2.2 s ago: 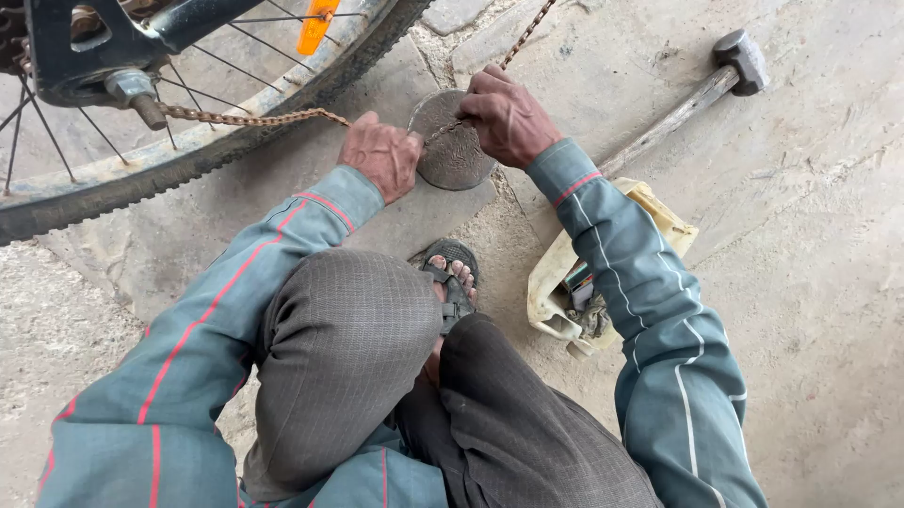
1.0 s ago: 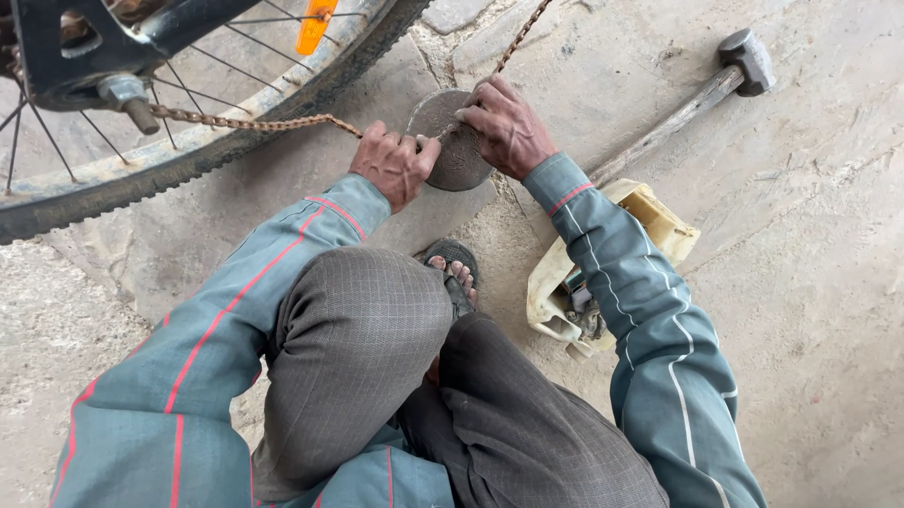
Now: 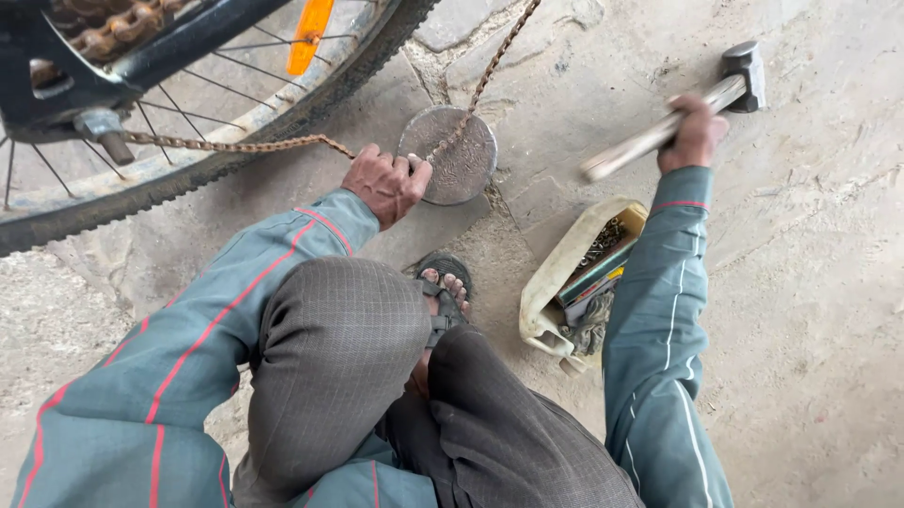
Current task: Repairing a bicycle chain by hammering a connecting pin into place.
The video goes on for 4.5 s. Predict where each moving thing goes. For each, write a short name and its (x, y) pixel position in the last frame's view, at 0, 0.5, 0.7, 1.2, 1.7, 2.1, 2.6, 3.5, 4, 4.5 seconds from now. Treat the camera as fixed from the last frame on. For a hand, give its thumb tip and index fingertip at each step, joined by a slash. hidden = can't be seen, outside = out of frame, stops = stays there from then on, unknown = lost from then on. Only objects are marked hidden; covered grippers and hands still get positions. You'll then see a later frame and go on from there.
wooden-handled hammer: (685, 119) (542, 183) (482, 205) (465, 199) (473, 205) (558, 166) (565, 138) stops
rusty bicycle chain: (435, 152) (433, 154) (433, 149) (431, 142) (434, 148) (437, 150) (416, 156) (415, 146) (423, 136) (427, 140)
left hand: (405, 177)/(409, 167) (405, 174)/(407, 167) (408, 176)/(411, 168) (416, 178)/(415, 175) (414, 175)/(413, 171) (401, 184)/(406, 175) (404, 176)/(393, 167) (405, 167)/(393, 154) (401, 165)/(390, 152) (408, 161)/(401, 148)
right hand: (680, 99)/(690, 100) (508, 218)/(533, 193) (460, 233)/(496, 219) (457, 221)/(486, 214) (460, 228)/(479, 235) (536, 163)/(544, 164) (604, 264)/(623, 258) (597, 264)/(594, 262) (614, 251)/(614, 260) (575, 237)/(584, 223)

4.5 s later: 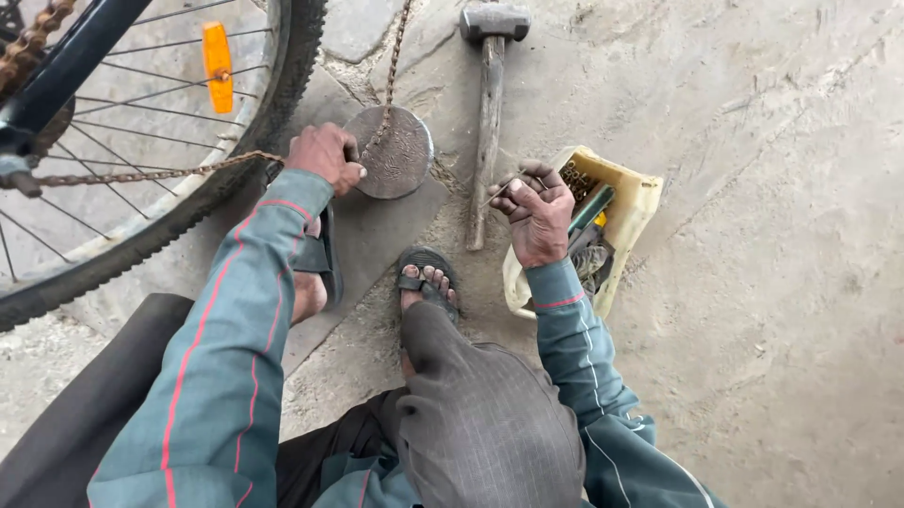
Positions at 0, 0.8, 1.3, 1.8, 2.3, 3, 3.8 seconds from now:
rusty bicycle chain: (370, 147) (372, 154) (373, 154) (384, 134) (380, 133) (379, 128) (372, 119)
left hand: (358, 170)/(351, 161) (366, 179)/(355, 168) (368, 177)/(364, 151) (373, 169)/(372, 146) (374, 166)/(371, 146) (367, 168)/(372, 147) (371, 178)/(373, 158)
right hand: (519, 185)/(523, 169) (578, 200)/(576, 198) (568, 200)/(573, 197) (569, 187)/(572, 190) (557, 175)/(570, 176) (567, 170)/(575, 168) (376, 120)/(372, 112)

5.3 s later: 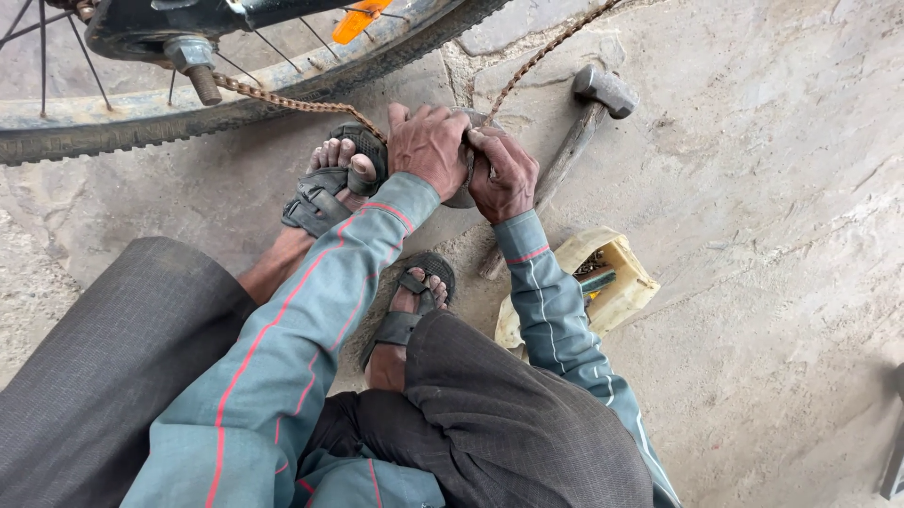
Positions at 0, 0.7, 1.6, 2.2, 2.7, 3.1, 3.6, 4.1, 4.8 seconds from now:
wooden-handled hammer: (569, 150) (568, 144) (500, 189) (513, 209) (501, 209) (503, 206) (513, 223) (562, 156) (563, 133)
left hand: (460, 146)/(462, 134) (468, 147)/(462, 144) (464, 145)/(461, 148) (461, 153)/(459, 148) (465, 153)/(460, 148) (467, 151)/(461, 149) (465, 151)/(458, 151) (464, 150)/(465, 144) (448, 161)/(460, 142)
right hand: (483, 149)/(474, 135) (543, 150)/(584, 139) (482, 209)/(492, 212) (490, 222)/(500, 219) (485, 221)/(499, 222) (481, 219)/(493, 219) (495, 236)/(498, 230) (549, 151)/(566, 163) (485, 162)/(481, 149)

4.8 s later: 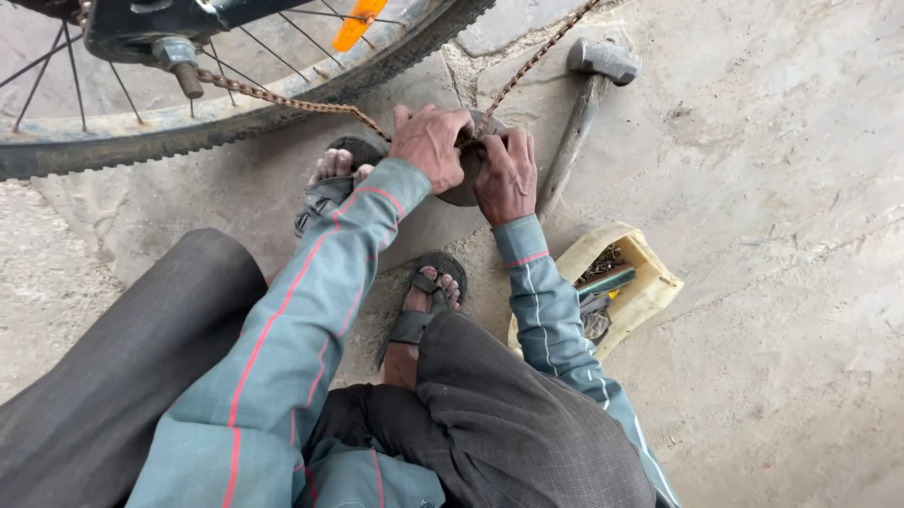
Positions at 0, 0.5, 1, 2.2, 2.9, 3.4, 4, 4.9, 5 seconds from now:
wooden-handled hammer: (578, 120) (578, 120) (578, 120) (578, 120) (578, 120) (577, 132) (515, 235) (524, 238) (510, 235)
left hand: (453, 155)/(464, 136) (446, 160)/(457, 134) (451, 144)/(460, 117) (461, 139)/(461, 130) (472, 163)/(469, 145) (477, 164)/(464, 143) (471, 168)/(460, 145) (476, 176)/(464, 143) (474, 174)/(464, 141)
right hand: (491, 154)/(485, 141) (490, 165)/(489, 148) (499, 170)/(496, 157) (497, 167)/(500, 143) (494, 171)/(494, 143) (560, 142)/(610, 131) (508, 254)/(498, 261) (506, 249)/(512, 257) (497, 245)/(505, 256)

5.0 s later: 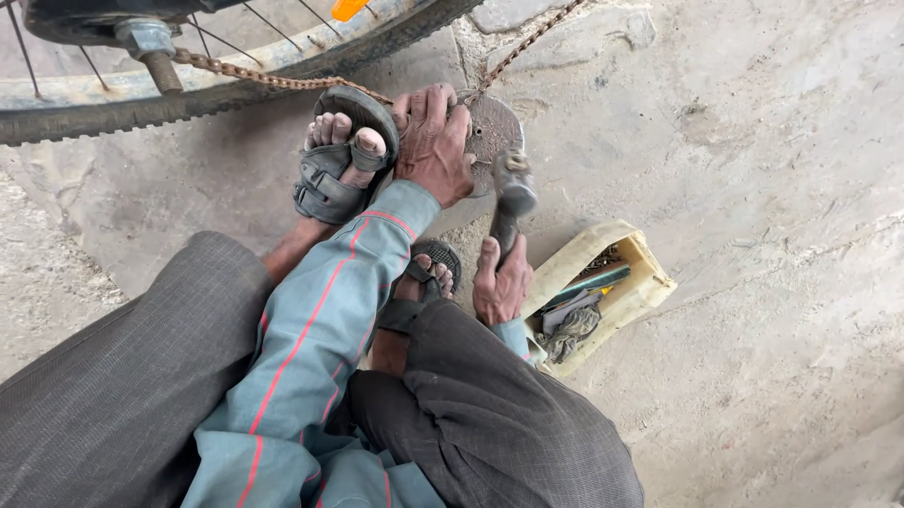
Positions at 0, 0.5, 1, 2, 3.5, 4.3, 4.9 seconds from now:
wooden-handled hammer: (504, 226) (515, 245) (513, 236) (501, 207) (506, 214) (498, 204) (486, 218)
rusty bicycle chain: (472, 96) (468, 98) (468, 94) (461, 89) stops
left hand: (472, 162)/(463, 126) (471, 158)/(460, 125) (472, 156)/(459, 124) (467, 144)/(450, 114) (465, 145)/(449, 112) stops
right hand: (491, 237)/(497, 247) (500, 256)/(503, 251) (497, 246)/(494, 255) (490, 218)/(490, 237) (490, 228)/(492, 239) (488, 218)/(487, 236) (478, 231)/(487, 248)

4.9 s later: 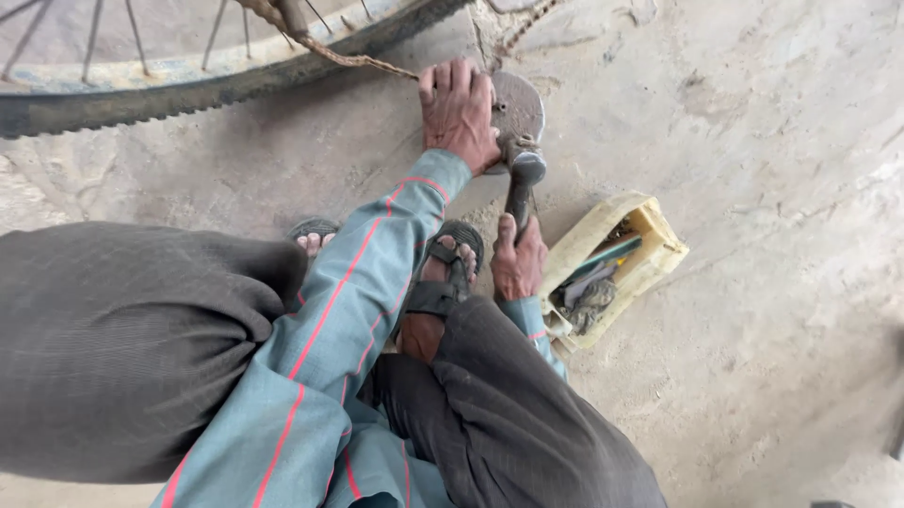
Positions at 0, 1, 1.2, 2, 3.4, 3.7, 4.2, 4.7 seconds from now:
wooden-handled hammer: (518, 200) (553, 232) (548, 239) (543, 227) (526, 193) (531, 183) stops
rusty bicycle chain: (492, 68) (416, 22) stops
thin metal nail punch: hidden (277, 135) (296, 138) (497, 130) stops
left hand: (499, 129)/(490, 87) (279, 146)/(252, 126) (293, 151)/(282, 142) (479, 125)/(467, 123) (479, 127)/(455, 115) (480, 128)/(457, 117) (482, 130)/(455, 114) (479, 131)/(452, 109)
right hand: (511, 214)/(516, 230) (529, 245)/(528, 255) (524, 252)/(522, 259) (528, 242)/(517, 251) (510, 200)/(519, 209) (511, 195)/(519, 206) (518, 201)/(516, 214) (518, 202)/(522, 216)

